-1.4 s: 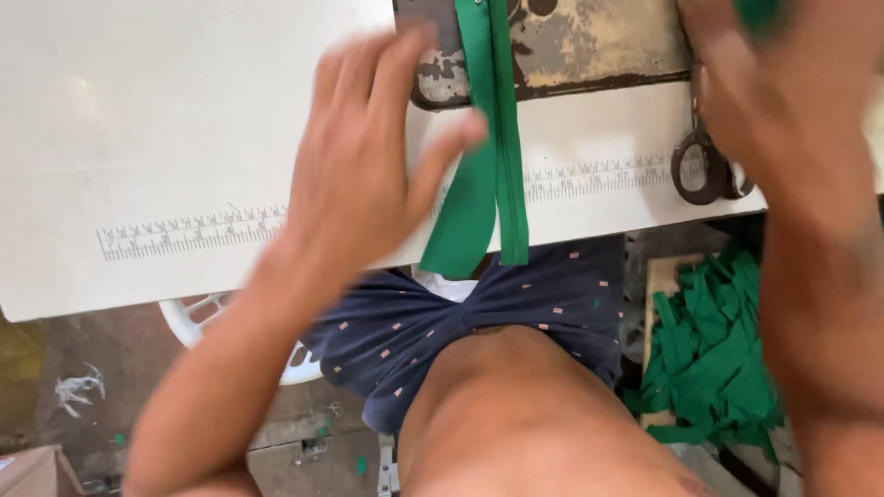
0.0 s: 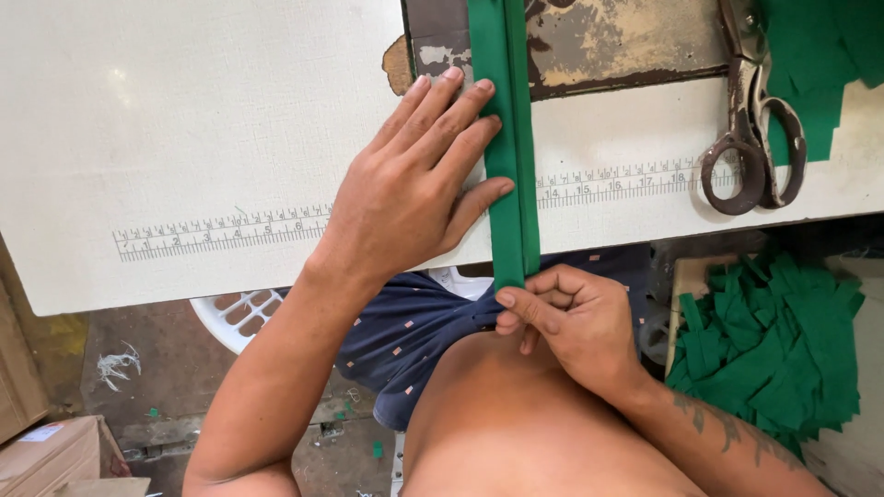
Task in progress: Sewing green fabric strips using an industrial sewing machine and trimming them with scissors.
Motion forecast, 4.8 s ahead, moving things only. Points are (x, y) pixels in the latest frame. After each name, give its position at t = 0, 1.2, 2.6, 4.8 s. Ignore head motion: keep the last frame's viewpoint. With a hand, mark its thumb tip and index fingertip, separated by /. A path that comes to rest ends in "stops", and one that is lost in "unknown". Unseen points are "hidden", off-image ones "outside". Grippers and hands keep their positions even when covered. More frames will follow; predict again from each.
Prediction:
green zipper with attached fabric strip: (508, 131) (503, 127) (496, 39) hidden
left hand: (513, 183)/(495, 128) (502, 169)/(483, 75) (496, 209)/(501, 149) unknown
right hand: (503, 291)/(515, 308) (494, 227)/(496, 154) (507, 244)/(507, 177) unknown

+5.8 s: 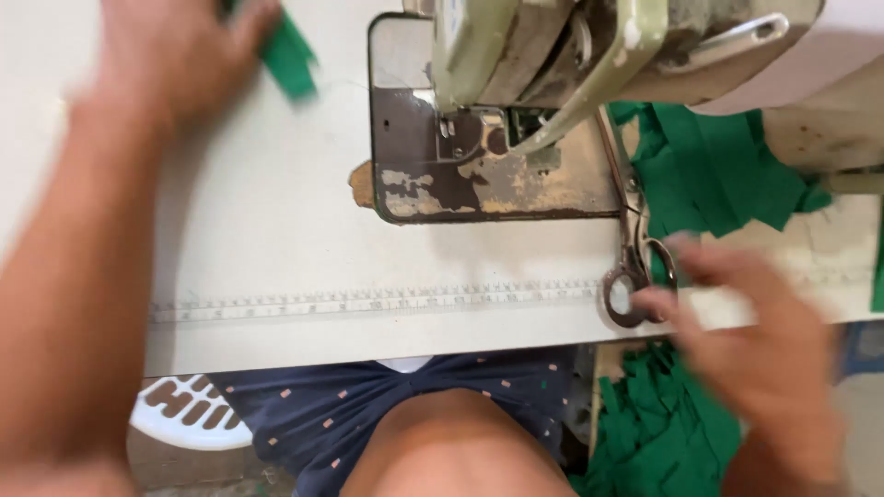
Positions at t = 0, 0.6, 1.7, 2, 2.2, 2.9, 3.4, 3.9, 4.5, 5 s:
green zipper with attached fabric strip: (276, 41) (155, 266) (385, 230) stops
green fabric strip: hidden hidden hidden hidden hidden (520, 371) (491, 371) (500, 375) (488, 403) (467, 404)
large metal scissors: (633, 228) (543, 358) (621, 219) stops
left hand: (279, 44)/(251, 3) (344, 291)/(282, 233) (392, 296)/(366, 187) (430, 353)/(419, 260) (478, 377)/(494, 310) (552, 373)/(548, 289) (477, 396)/(455, 383) (494, 403)/(484, 374) (490, 434)/(482, 393) (455, 391)/(442, 395)
right hand: (631, 305)/(656, 250) (659, 434)/(581, 364) (650, 228)/(670, 191) (670, 154)/(738, 126) (678, 157)/(690, 153) (608, 417)/(584, 325) (527, 361)/(533, 345) (511, 394)/(509, 378) (501, 394)/(491, 393) (464, 422)/(480, 402)

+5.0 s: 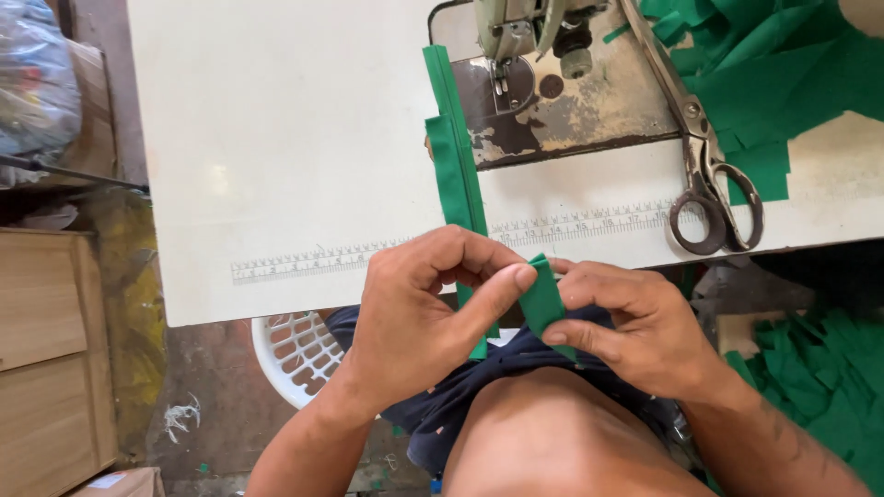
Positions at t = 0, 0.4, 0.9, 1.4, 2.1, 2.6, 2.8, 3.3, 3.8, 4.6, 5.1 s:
green zipper with attached fabric strip: (460, 196) (460, 196) (456, 207) (457, 214) (490, 203) (489, 222) (488, 223) (489, 216) (505, 206) (506, 199) (514, 183)
green fabric strip: (544, 304) (524, 295) (495, 275) (501, 291) (520, 246) (527, 254) (521, 252) (519, 247) (534, 217) (527, 198) (541, 205)
left hand: (526, 270)/(516, 277) (498, 231)/(490, 242) (448, 173)/(443, 176) (454, 185)/(451, 190) (492, 128)/(482, 135) (497, 129)/(489, 137) (496, 132)/(489, 139) (501, 135)/(486, 140) (525, 176)/(495, 126) (519, 191)/(500, 143) (522, 162)/(503, 109)
right hand: (549, 338)/(562, 317) (527, 336)/(515, 331) (499, 331)/(519, 331) (514, 355)/(520, 353) (535, 327)/(536, 333) (545, 334)/(548, 340) (537, 335)/(541, 340) (529, 332)/(536, 337) (524, 212)/(507, 138) (522, 220)/(505, 136) (534, 201)/(517, 112)

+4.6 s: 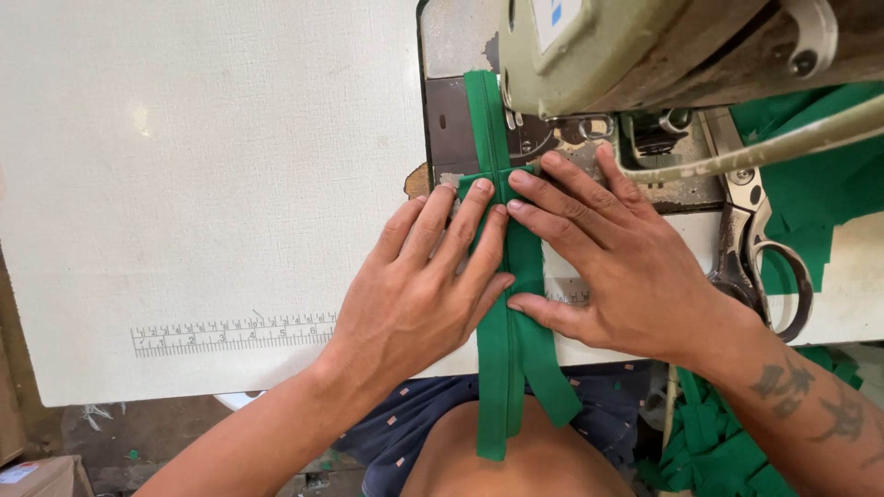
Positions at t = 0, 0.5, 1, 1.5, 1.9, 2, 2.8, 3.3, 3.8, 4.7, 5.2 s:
green zipper with attached fabric strip: (497, 269) (508, 245) (507, 236) (505, 231) (504, 228) (501, 229) (498, 231) (494, 263) (489, 245) stops
green fabric strip: (528, 287) (544, 295) (545, 285) (542, 282) (538, 280) (539, 281) (534, 280) (531, 278) (525, 281) stops
left hand: (518, 275)/(500, 212) (524, 235)/(508, 167) (524, 221)/(507, 151) (522, 220)/(506, 147) (523, 219)/(507, 147) (521, 220)/(505, 147) (516, 224)/(505, 148) (521, 237)/(507, 186) (519, 261)/(506, 186) (523, 266)/(510, 181) (524, 274)/(513, 182)
right hand: (516, 303)/(507, 205) (530, 273)/(522, 164) (536, 266)/(525, 153) (534, 262)/(527, 151) (529, 264)/(524, 150) (526, 263)/(522, 149) (523, 259)/(517, 146) (534, 197)/(560, 121) (554, 104)/(542, 33) outside (658, 451)/(687, 354)

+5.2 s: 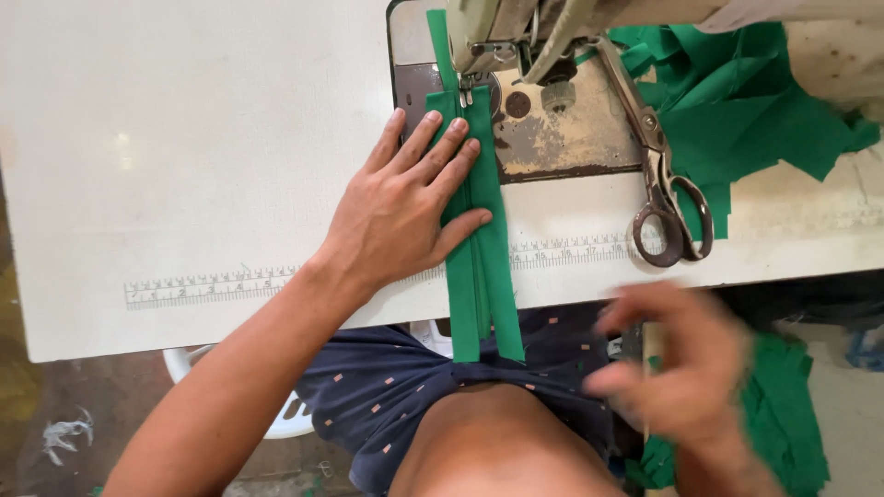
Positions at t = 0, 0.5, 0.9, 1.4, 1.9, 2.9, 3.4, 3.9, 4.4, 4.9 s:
green zipper with attached fabric strip: (464, 197) (461, 184) (458, 189) (458, 190) (455, 178) (448, 131) (449, 136) (448, 128) (445, 104) (441, 78)
green fabric strip: (495, 228) (497, 221) (497, 225) (499, 233) (489, 211) (483, 162) (486, 161) (482, 157) (479, 128) (476, 110)
left hand: (493, 219)/(481, 142) (486, 291)/(482, 232) (489, 296)/(490, 247) (487, 299)/(488, 253) (470, 288)/(482, 241) (468, 230)/(472, 178) (477, 264)/(484, 225) (470, 265)/(483, 229) (469, 242)/(472, 210) (462, 211)/(466, 184)
right hand: (615, 365)/(635, 286) (503, 345)/(518, 357) (502, 346)/(513, 357) (496, 276)/(496, 211) (483, 270)/(476, 213) (490, 279)/(505, 273) (492, 280)/(506, 283) (481, 256)/(482, 195) (483, 231)/(469, 194) (486, 237)/(474, 186)

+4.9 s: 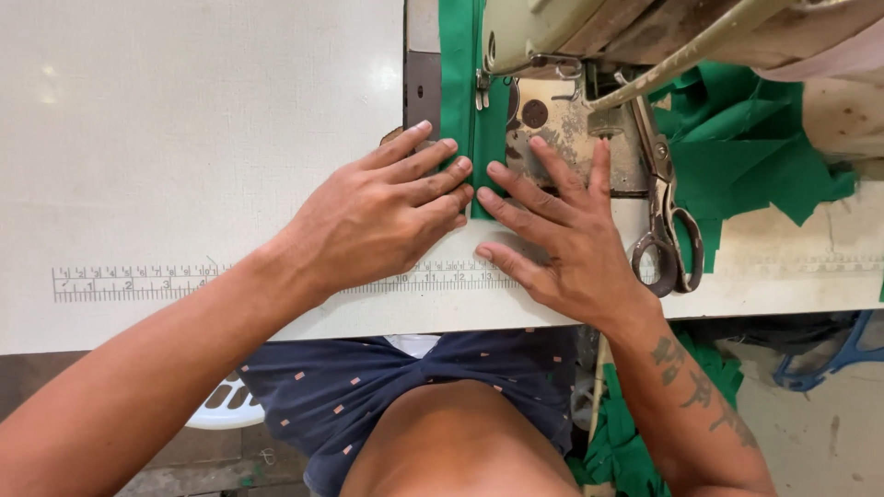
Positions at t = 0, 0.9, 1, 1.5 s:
green zipper with attached fabric strip: (457, 69) (459, 50) (456, 40) (464, 48)
green fabric strip: (490, 110) (495, 94) (496, 88) (496, 99)
left hand: (463, 221)/(469, 191) (464, 188)/(475, 161) (464, 172)/(470, 150) (486, 14)/outside
right hand: (481, 248)/(479, 194) (480, 212)/(480, 158) (479, 204)/(482, 146) (833, 189)/(850, 170)

